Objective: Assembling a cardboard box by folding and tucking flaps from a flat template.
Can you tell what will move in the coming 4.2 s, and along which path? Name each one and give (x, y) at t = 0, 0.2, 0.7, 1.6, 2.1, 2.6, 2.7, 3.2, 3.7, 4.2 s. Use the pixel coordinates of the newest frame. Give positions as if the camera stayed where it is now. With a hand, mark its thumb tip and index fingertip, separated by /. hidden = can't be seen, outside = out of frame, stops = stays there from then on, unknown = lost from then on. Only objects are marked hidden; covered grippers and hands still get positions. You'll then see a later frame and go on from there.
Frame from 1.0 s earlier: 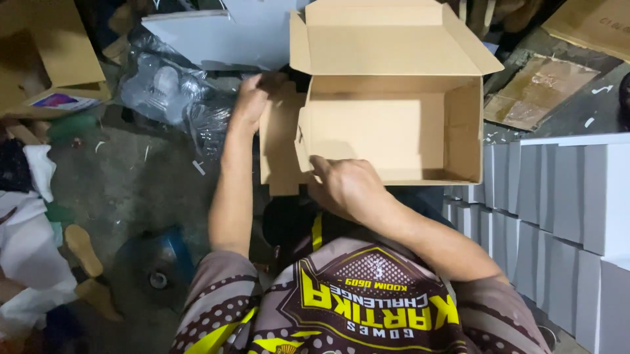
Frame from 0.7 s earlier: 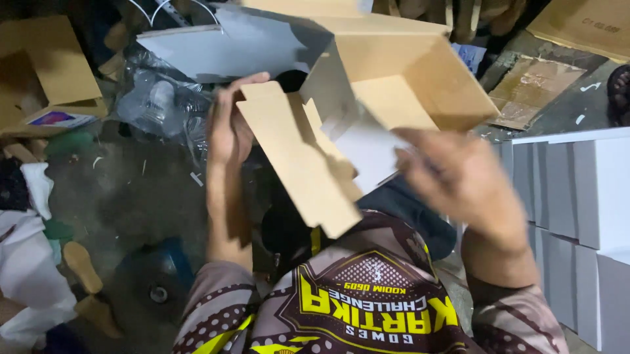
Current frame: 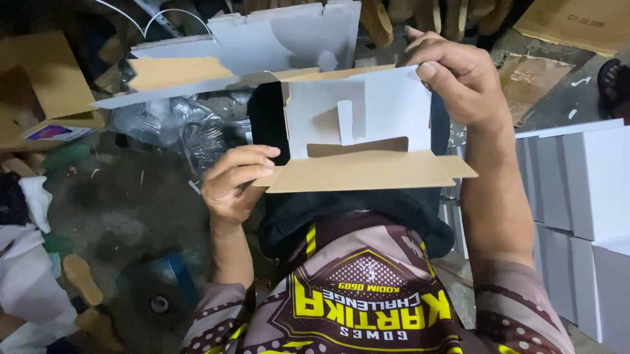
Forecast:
white and brown cardboard box: (349, 120) (358, 117) (364, 112) (365, 113) (359, 109) (362, 108) (363, 106) (364, 107) (365, 108) (347, 103)
left hand: (272, 178)/(272, 168) (297, 171)/(301, 161) (306, 155)/(311, 149) (375, 89)/(368, 96) (374, 85)/(374, 89) (386, 91)/(372, 93) (387, 89)/(370, 92) (387, 91)/(373, 94) (393, 92)/(377, 95) (328, 126)/(331, 116)
right hand: (423, 69)/(409, 75) (426, 69)/(416, 77) (428, 81)/(417, 87) (420, 156)/(424, 154) (417, 98)/(426, 104) (414, 94)/(435, 88) (417, 105)/(444, 91) (420, 124)/(422, 111) (421, 97)/(437, 70) (415, 87)/(406, 71)

